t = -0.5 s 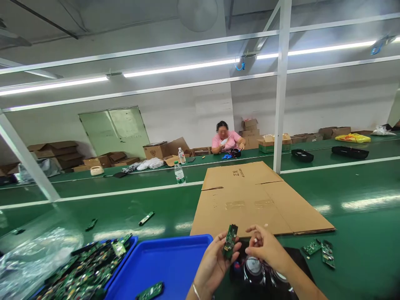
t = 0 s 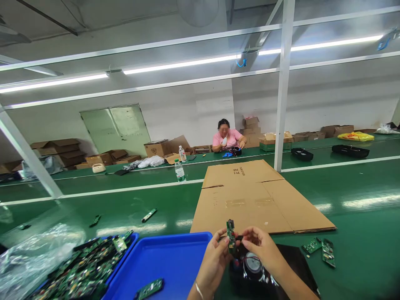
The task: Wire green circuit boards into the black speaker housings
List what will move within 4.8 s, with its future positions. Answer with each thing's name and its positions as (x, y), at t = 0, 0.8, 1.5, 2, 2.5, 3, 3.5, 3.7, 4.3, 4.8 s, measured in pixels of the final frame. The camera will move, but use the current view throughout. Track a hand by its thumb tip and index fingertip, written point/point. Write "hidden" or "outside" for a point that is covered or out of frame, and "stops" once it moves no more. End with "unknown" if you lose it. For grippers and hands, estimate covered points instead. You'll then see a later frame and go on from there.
green circuit board: (231, 237) (231, 237) (236, 239) (239, 242) (239, 244) (235, 260) (244, 254) stops
left hand: (229, 235)/(228, 230) (231, 236)/(227, 230) (239, 248)/(241, 235) (240, 250)/(242, 236) (245, 256)/(244, 242) (241, 271)/(239, 252) (254, 257)/(245, 245) (252, 255)/(243, 243) (252, 257)/(245, 246) (252, 260)/(247, 248)
right hand: (243, 236)/(244, 234) (279, 276)/(263, 272) (244, 240)/(239, 246) (245, 242)/(245, 251) (247, 243)/(246, 255) (272, 256)/(265, 253) (261, 262)/(258, 266) (253, 255)/(254, 263) (253, 257)/(255, 267) (255, 258)/(257, 269)

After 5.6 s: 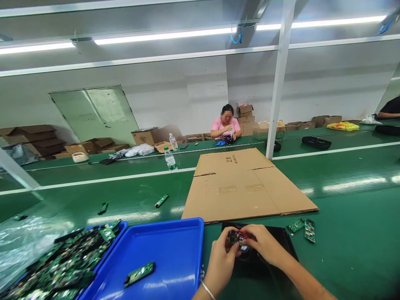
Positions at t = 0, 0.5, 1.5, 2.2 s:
right hand: (243, 240)/(239, 241) (254, 227)/(251, 228) (249, 239)/(242, 245) (246, 240)/(245, 245)

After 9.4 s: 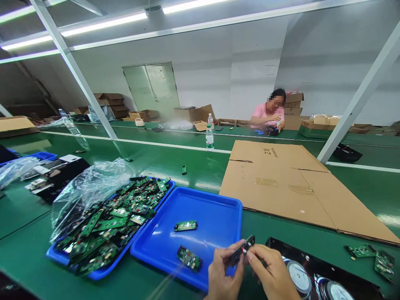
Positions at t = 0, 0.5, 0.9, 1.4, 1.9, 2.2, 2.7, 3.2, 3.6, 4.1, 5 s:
black speaker housing: (320, 277) (320, 277) (320, 277) (322, 285) (342, 289) stops
green circuit board: (241, 251) (244, 251) (244, 252) (251, 275) (300, 269) (295, 260) (297, 260) (301, 264) (302, 262) (307, 266) (297, 258)
left hand: (241, 255)/(234, 257) (238, 261)/(242, 244) (239, 260)/(244, 248) (248, 266)/(248, 260) (296, 266)/(296, 255) (289, 255)/(291, 249) (295, 258)/(297, 250) (298, 265)/(303, 254) (298, 265)/(306, 258) (303, 267)/(316, 271) (299, 267)/(302, 255)
right hand: (246, 252)/(250, 273) (244, 250)/(252, 271) (242, 249)/(252, 272) (329, 278)/(316, 271) (319, 292)/(310, 291) (316, 270)/(311, 273) (311, 274)/(305, 281) (325, 280)/(319, 294) (322, 280)/(313, 289) (319, 279)/(311, 283) (334, 272)/(325, 260)

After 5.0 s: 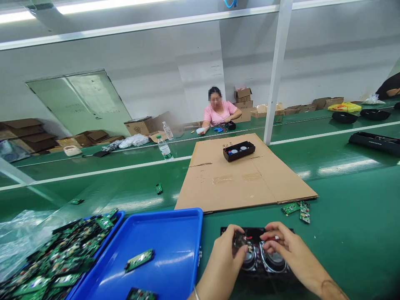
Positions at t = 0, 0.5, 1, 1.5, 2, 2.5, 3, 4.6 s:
green circuit board: (241, 242) (240, 236) (243, 241) (247, 247) (249, 247) (253, 249) (243, 245) hidden
left hand: (242, 249)/(244, 237) (241, 241)/(240, 230) (243, 247)/(243, 228) (244, 250)/(251, 236) (244, 247)/(251, 240) (247, 248)/(256, 245) (239, 245)/(245, 237) (215, 244)/(215, 227)
right hand: (266, 240)/(263, 232) (258, 256)/(252, 263) (259, 251)/(256, 261) (260, 254)/(256, 265) (259, 250)/(255, 248) (256, 254)/(249, 249) (260, 252)/(252, 236) unknown

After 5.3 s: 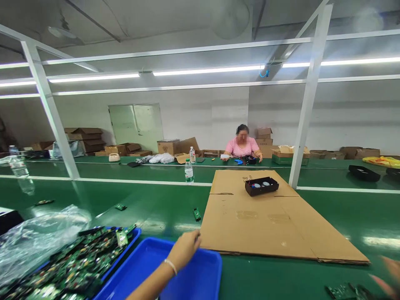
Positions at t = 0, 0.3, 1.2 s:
black speaker housing: (261, 186) (261, 186) (251, 217)
left hand: (202, 248)/(205, 248) (196, 221)/(199, 215) (194, 219)/(195, 215)

